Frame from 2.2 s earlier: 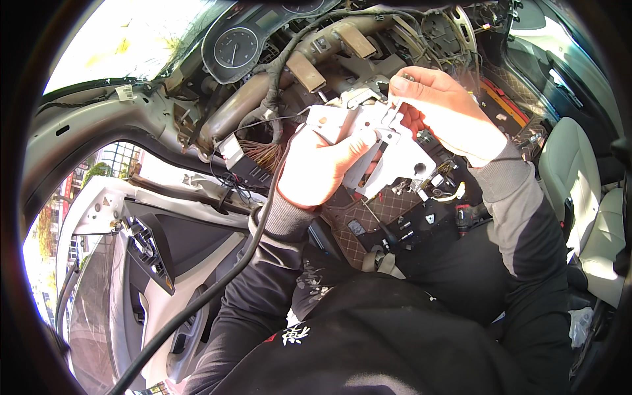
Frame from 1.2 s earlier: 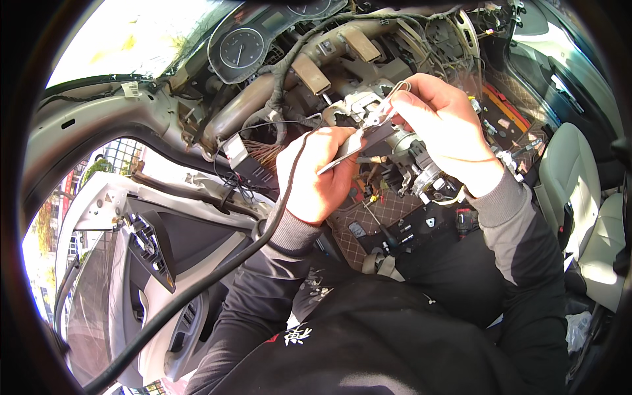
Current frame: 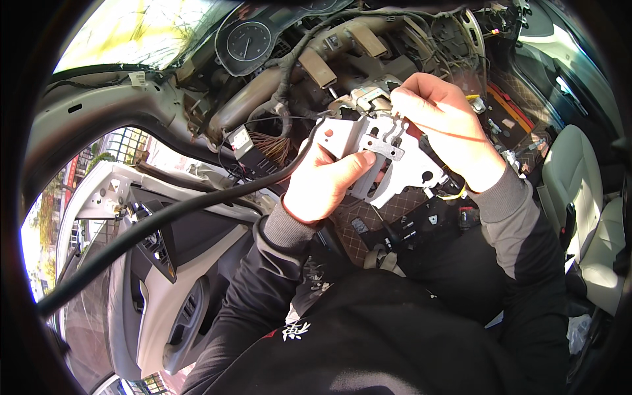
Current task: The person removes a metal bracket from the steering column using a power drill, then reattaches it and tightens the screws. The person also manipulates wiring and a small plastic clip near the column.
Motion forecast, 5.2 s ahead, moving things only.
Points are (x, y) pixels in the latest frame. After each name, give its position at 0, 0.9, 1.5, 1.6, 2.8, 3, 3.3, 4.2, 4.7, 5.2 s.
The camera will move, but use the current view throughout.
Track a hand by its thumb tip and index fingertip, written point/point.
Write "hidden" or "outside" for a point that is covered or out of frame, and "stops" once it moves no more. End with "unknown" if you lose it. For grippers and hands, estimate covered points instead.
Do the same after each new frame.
slotted metal bracket: (380, 156) (369, 132) (368, 133) (369, 133) (410, 164) (414, 180) (415, 209) (391, 207) (382, 208) (387, 208)
left hand: (372, 155)/(377, 136) (363, 148)/(357, 123) (368, 156)/(359, 137) (369, 157)/(360, 138) (394, 221)/(392, 180) (382, 222)/(349, 157) (403, 215)/(416, 195) (383, 225)/(386, 211) (386, 226)/(389, 215) (391, 228)/(395, 204)
right hand: (392, 90)/(390, 103) (428, 130)/(419, 105) (436, 139)/(434, 114) (437, 139)/(435, 113) (458, 150)/(466, 133) (459, 161)/(464, 142) (447, 175)/(446, 157) (429, 214)/(432, 189) (424, 202)/(436, 181) (419, 190)/(420, 165)

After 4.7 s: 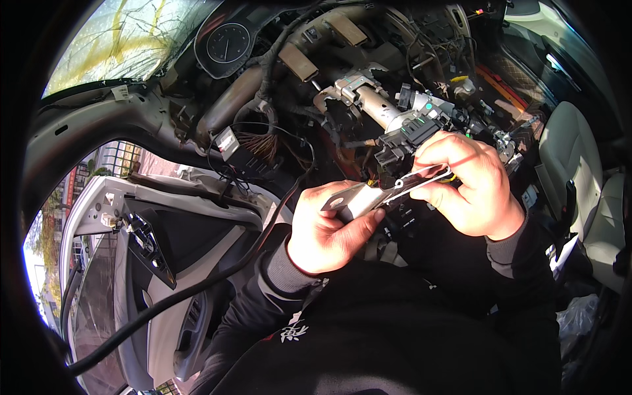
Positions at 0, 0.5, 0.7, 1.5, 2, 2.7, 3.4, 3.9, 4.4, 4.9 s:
slotted metal bracket: (371, 197) (377, 197) (382, 204) (387, 208) (392, 212) (381, 214) (357, 192) (348, 183) (348, 173) (345, 169)
left hand: (378, 215)/(380, 204) (383, 217)/(386, 192) (383, 223)/(387, 187) (381, 221)/(388, 191) (386, 224)/(395, 193) (375, 230)/(380, 195) (348, 215)/(355, 196) (338, 211)/(349, 187) (339, 198)/(349, 175) (340, 196)/(350, 170)
right hand: (414, 188)/(424, 165) (408, 176)/(407, 150) (410, 169)/(406, 152) (419, 164)/(397, 143) (413, 160)/(399, 156) (407, 167)/(389, 160) (406, 186)/(395, 157) (402, 190)/(396, 169) (399, 189)/(407, 176) (396, 178)/(403, 167)

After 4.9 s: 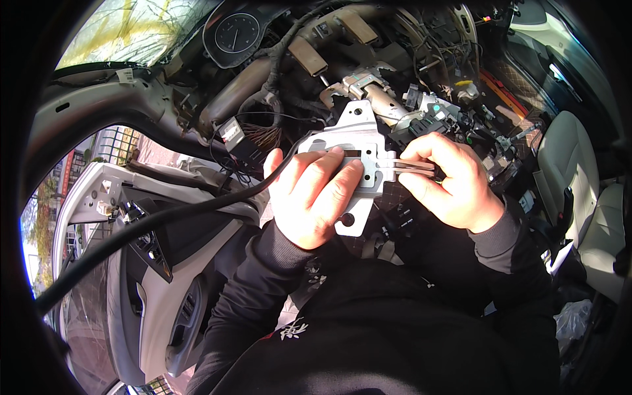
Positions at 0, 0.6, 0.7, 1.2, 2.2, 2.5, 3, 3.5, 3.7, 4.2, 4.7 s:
slotted metal bracket: (354, 164) (356, 165) (360, 166) (354, 174) (368, 142) (361, 143) (365, 142) (362, 142) (361, 140) (356, 141) (347, 147)
left hand: (347, 191)/(359, 165) (349, 199)/(360, 167) (351, 195)/(365, 168) (356, 198)/(365, 155) (357, 164)/(366, 154) (354, 171)/(358, 153) (357, 166)/(351, 145) (352, 167)/(343, 141) (350, 166)/(341, 139) (343, 166)/(335, 137) (329, 160)/(328, 135)
right hand: (404, 176)/(412, 165) (401, 185)/(396, 156) (398, 185)/(392, 158) (389, 193)/(396, 180) (408, 157)/(402, 159) (400, 168)/(404, 174) (398, 168)/(406, 175) (395, 168)/(403, 175) (394, 167)/(401, 174) (392, 175)/(384, 169) (390, 193)/(385, 162)

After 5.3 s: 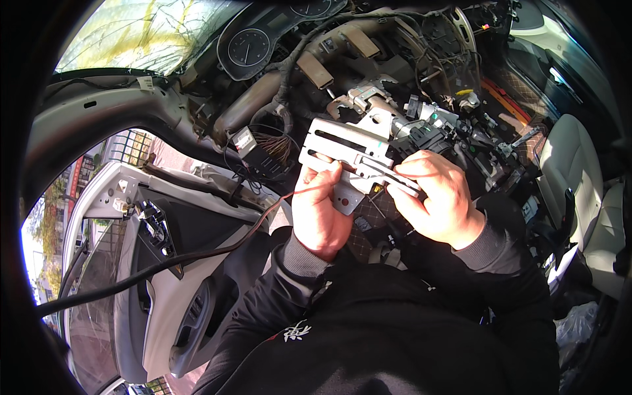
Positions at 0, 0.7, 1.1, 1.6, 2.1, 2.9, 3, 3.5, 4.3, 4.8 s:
slotted metal bracket: (351, 156) (359, 157) (353, 159) (353, 180) (349, 221) (408, 237) (408, 237) (411, 241) (419, 255) (420, 256)
left hand: (333, 168)/(334, 149) (333, 166)/(339, 147) (334, 169)/(335, 153) (338, 188)/(342, 162) (336, 227)/(342, 208) (402, 240)/(405, 233) (402, 243)/(404, 239) (399, 255)/(395, 248) (403, 276)/(413, 269) (401, 271)/(403, 263)
right hand: (397, 187)/(402, 173) (395, 195)/(406, 174) (415, 174)/(410, 157) (403, 168)/(401, 156) (490, 174)/(488, 164) (508, 194)/(507, 196) (504, 191)/(505, 194) (458, 213)/(456, 208) (434, 218)/(434, 213) (443, 189)/(442, 190)

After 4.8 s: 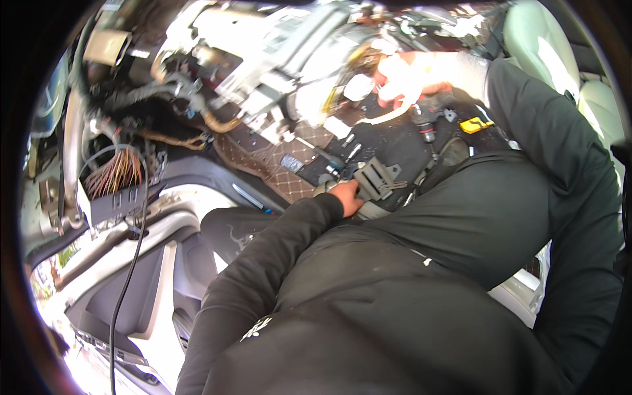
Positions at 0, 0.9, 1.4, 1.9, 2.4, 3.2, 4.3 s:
small blue-grey clip: hidden hidden (390, 77) (391, 66) hidden hidden (350, 217)
small blue-grey clip: hidden hidden hidden hidden (290, 165) (288, 230) (290, 237)
left hand: (360, 200)/(358, 189) (335, 187)/(337, 178) (292, 105)/(287, 99) (301, 112)/(296, 106) (295, 167)/(294, 158) (308, 237)/(295, 214) (307, 248)/(298, 218)
right hand: (380, 95)/(379, 93) (376, 69)/(375, 84) (393, 82)/(382, 76) (392, 74)/(386, 67) (417, 60)/(410, 53) (381, 238)/(398, 223) (366, 225)/(349, 210)

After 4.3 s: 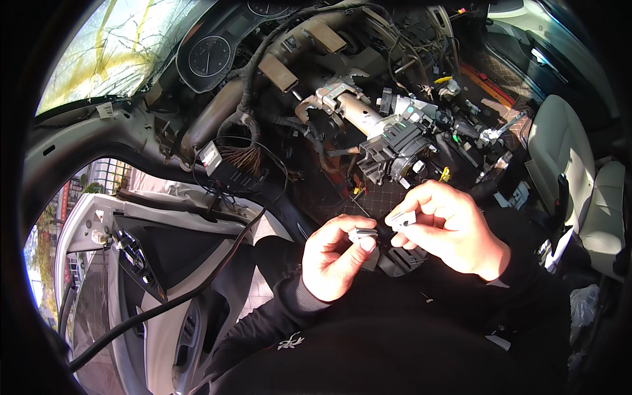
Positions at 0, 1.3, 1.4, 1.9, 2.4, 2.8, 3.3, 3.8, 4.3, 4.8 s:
small blue-grey clip: (403, 221) (364, 81) (362, 82) (375, 76) (370, 79) (360, 81) stops
small blue-grey clip: (363, 234) (284, 239) (284, 237) stops
left hand: (371, 243)/(372, 224) (288, 239)/(286, 235) stops
right hand: (409, 228)/(404, 216) (367, 89)/(368, 78) (367, 88)/(371, 78) (384, 79)/(381, 74) (379, 79)/(381, 73) (370, 82)/(372, 75) (370, 84)/(373, 76) (373, 87)/(372, 79) (369, 83)/(366, 74) (369, 84)/(349, 72)

